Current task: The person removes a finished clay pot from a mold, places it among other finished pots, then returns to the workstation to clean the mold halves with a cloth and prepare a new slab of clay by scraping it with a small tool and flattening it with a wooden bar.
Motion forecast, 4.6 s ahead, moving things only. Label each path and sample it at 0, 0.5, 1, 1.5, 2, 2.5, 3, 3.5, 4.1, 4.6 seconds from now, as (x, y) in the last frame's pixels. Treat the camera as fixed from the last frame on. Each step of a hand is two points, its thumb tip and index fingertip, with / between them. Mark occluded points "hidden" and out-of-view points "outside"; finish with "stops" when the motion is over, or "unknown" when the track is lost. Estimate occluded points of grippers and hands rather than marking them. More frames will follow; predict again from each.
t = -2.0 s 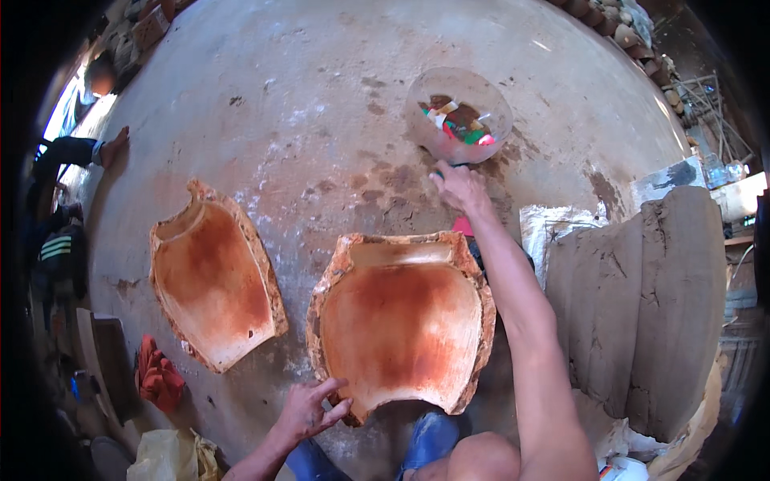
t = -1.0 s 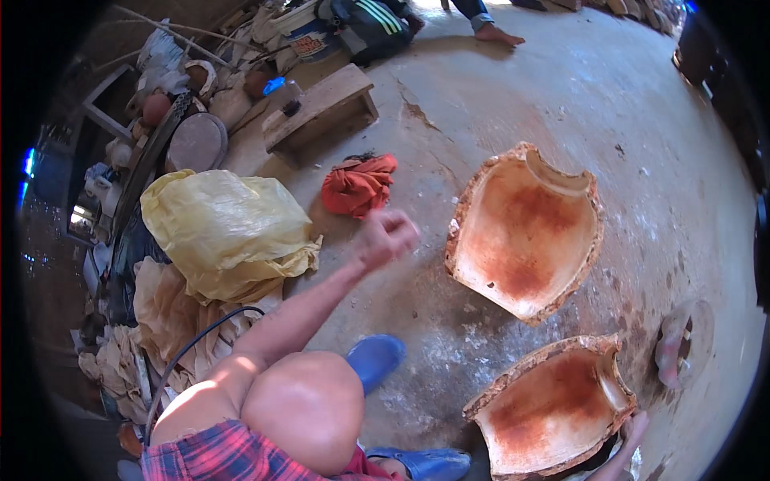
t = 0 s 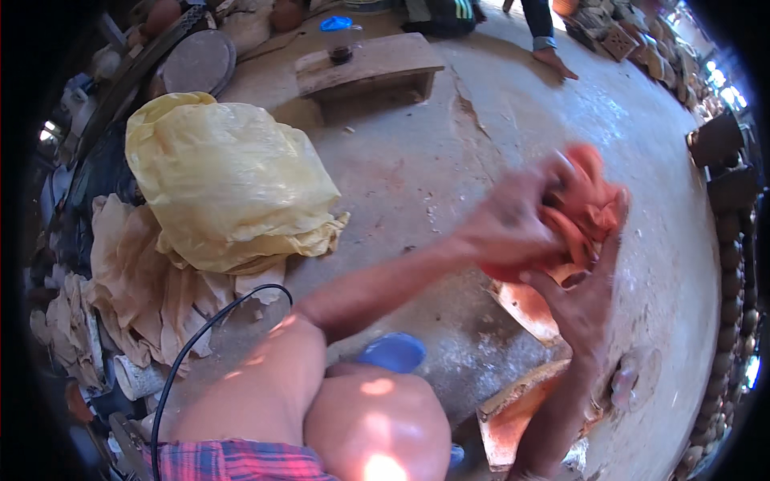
red cloth bundle: (565, 216) (525, 295) (499, 306) (495, 302) (506, 241) (538, 292) (477, 309) (521, 262) (579, 242) (554, 305)
plaster mold half: (529, 303) (529, 303) (522, 250) (512, 255) (521, 275) (527, 284) (523, 280) (503, 275) (494, 271) (490, 270)
left hand: (560, 236)/(559, 187) (519, 246)/(505, 210) (486, 277)/(470, 230) (451, 250)/(456, 244) (458, 249)/(467, 239) (482, 282)/(503, 233) (466, 274)/(486, 226) (460, 267)/(457, 228) (446, 270)/(455, 224) (449, 251)/(455, 217)
right hand: (534, 276)/(608, 202) (531, 284)/(554, 282) (498, 308)/(519, 289) (495, 306)/(519, 300) (518, 237)/(537, 241) (536, 297)/(555, 290) (491, 310)/(511, 306) (527, 254)/(553, 258) (576, 235)/(603, 247) (558, 316)/(586, 321)

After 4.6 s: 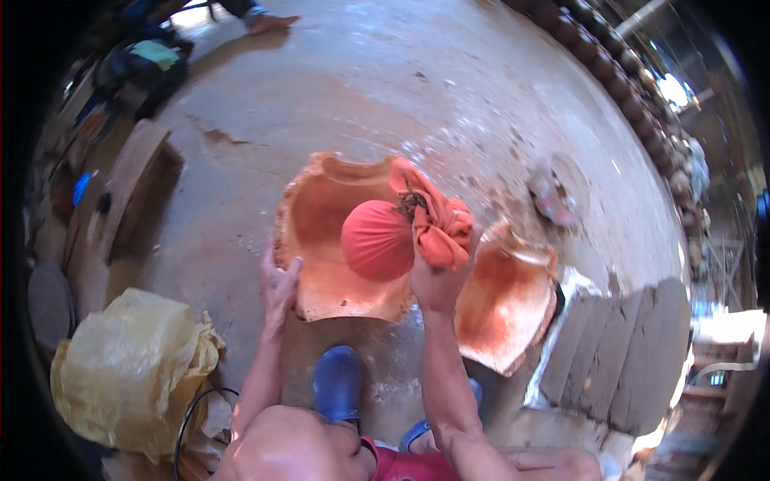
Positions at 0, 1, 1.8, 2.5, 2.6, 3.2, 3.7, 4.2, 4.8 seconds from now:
red cloth bundle: (403, 228) (506, 293) (526, 304) (486, 336) (497, 325) (556, 251) (566, 216) (440, 168) (443, 182)
plaster mold half: (505, 298) (493, 294) (528, 304) (514, 297) (508, 292) (500, 294) (499, 301) (486, 303) (477, 308)
left hand: (295, 261)/(277, 230) (457, 277)/(445, 254) (490, 315)/(502, 264) (466, 307)/(469, 257) (456, 306)/(459, 257) (461, 306)/(458, 257) (459, 306)/(457, 257) (435, 324)/(429, 272) (419, 323)/(407, 278)
right hand: (415, 234)/(446, 215) (514, 288)/(525, 283) (524, 318)/(535, 306) (506, 334)/(520, 320) (515, 323)/(532, 311) (569, 253)/(587, 247) (574, 206)/(600, 201) (479, 177)/(490, 159) (530, 282)/(537, 279)

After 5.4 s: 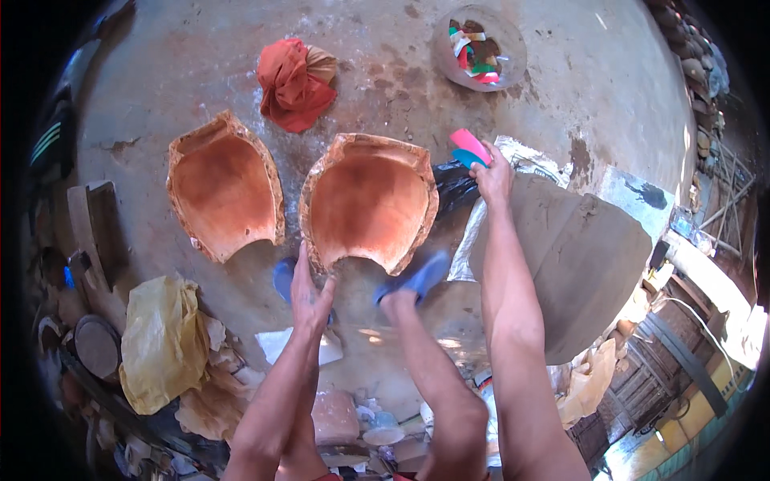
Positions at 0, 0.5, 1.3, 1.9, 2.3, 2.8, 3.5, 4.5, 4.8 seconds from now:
red plastic scraper: (469, 144) (458, 139) (465, 130) (477, 95) (468, 101) (459, 147) (469, 109) (632, 229) (641, 214)
teal plastic scraper: (467, 159) (461, 145) (450, 133) (442, 139) (436, 149) stops
clear plastic basin of tools: (479, 48) (479, 48) (479, 48) (479, 48) (477, 63) (476, 104) stops
left hand: (331, 275)/(300, 241) (421, 307)/(410, 279) (433, 303)/(427, 277) (429, 302)/(422, 278) (425, 302)/(418, 280) (427, 305)/(420, 280) (441, 304)/(433, 280) (620, 245)/(599, 210) (605, 254)/(583, 221)
right hand: (474, 163)/(480, 144) (464, 149)/(472, 146) (458, 142)/(460, 138) (466, 102)/(473, 89) (462, 107)/(472, 102) (460, 150)/(469, 151) (474, 111)/(477, 109) (629, 249)/(629, 243) (639, 236)/(636, 224)

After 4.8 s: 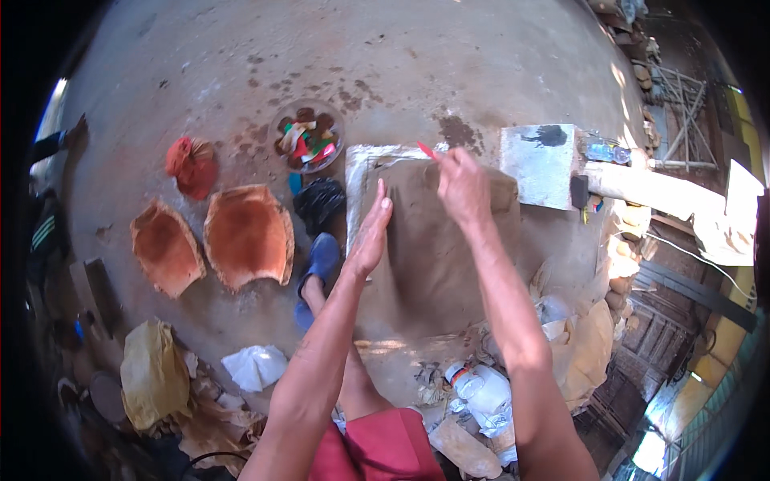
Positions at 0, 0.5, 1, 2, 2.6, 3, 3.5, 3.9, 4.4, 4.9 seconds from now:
red plastic scraper: (428, 152) (415, 301) (436, 191) (405, 292) (446, 221) (442, 296) (476, 175) (468, 310) (493, 170) (491, 251)
left hand: (381, 205)/(374, 188) (364, 330)/(346, 308) (399, 340)/(382, 329) (385, 343)/(397, 318) (386, 349)/(396, 329) (411, 337)/(427, 319) (429, 334)/(435, 317) (431, 329)/(440, 315) (450, 324)/(448, 319) (447, 327)/(443, 323)
right hand: (439, 172)/(429, 163) (430, 309)/(421, 296) (457, 204)/(447, 195) (421, 295)/(411, 286) (457, 235)/(450, 228) (458, 299)/(450, 288) (493, 189)/(485, 181) (474, 318)/(468, 306) (509, 179)/(500, 172) (499, 260)/(494, 250)

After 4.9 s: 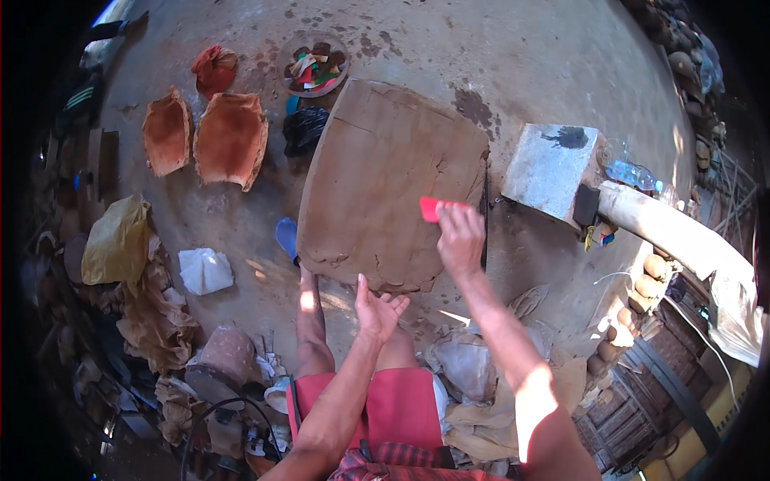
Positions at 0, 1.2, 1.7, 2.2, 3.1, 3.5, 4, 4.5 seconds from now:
red plastic scraper: (438, 209) (413, 264) (437, 281) (382, 268) (347, 238) (369, 247) (437, 173) (446, 252)
left hand: (358, 277)/(371, 283) (355, 278)/(380, 280) (325, 279)/(334, 278) (295, 264)/(308, 256) (279, 257)/(308, 253) (285, 251)/(313, 246) (284, 250)/(301, 249) (287, 247)/(310, 243)
right hand: (446, 225)/(441, 209) (417, 278)/(412, 262) (432, 292)/(435, 280) (371, 284)/(376, 273) (338, 259)/(340, 253) (362, 269)/(367, 251) (439, 196)/(438, 183) (450, 260)/(447, 246)

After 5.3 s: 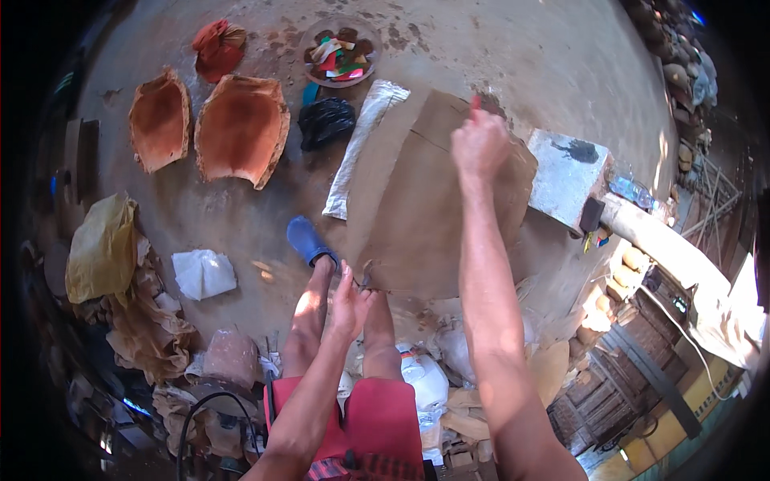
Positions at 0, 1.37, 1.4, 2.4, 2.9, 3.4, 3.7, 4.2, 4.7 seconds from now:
red plastic scraper: (475, 106) (382, 279) (380, 281) (340, 286) hidden hidden hidden hidden hidden
dark wooden bar: (496, 266) (496, 266) (496, 266) (496, 266) (496, 266) (477, 204) (487, 216) (500, 248) (498, 268)
left hand: (344, 269)/(353, 259) (332, 266)/(350, 259) (330, 266)/(349, 260) (322, 304)/(334, 285) (397, 311)/(384, 308) (389, 325)/(377, 320) (446, 324)/(436, 314) (501, 305)/(490, 308) (496, 302)/(494, 310)
right hand: (473, 127)/(475, 119) (389, 289)/(385, 279) (393, 285)/(389, 276) (360, 302)/(358, 293) (412, 283)/(414, 259) (489, 228)/(495, 223) (491, 234)/(496, 230) (514, 253)/(506, 256) (522, 245)/(507, 251)

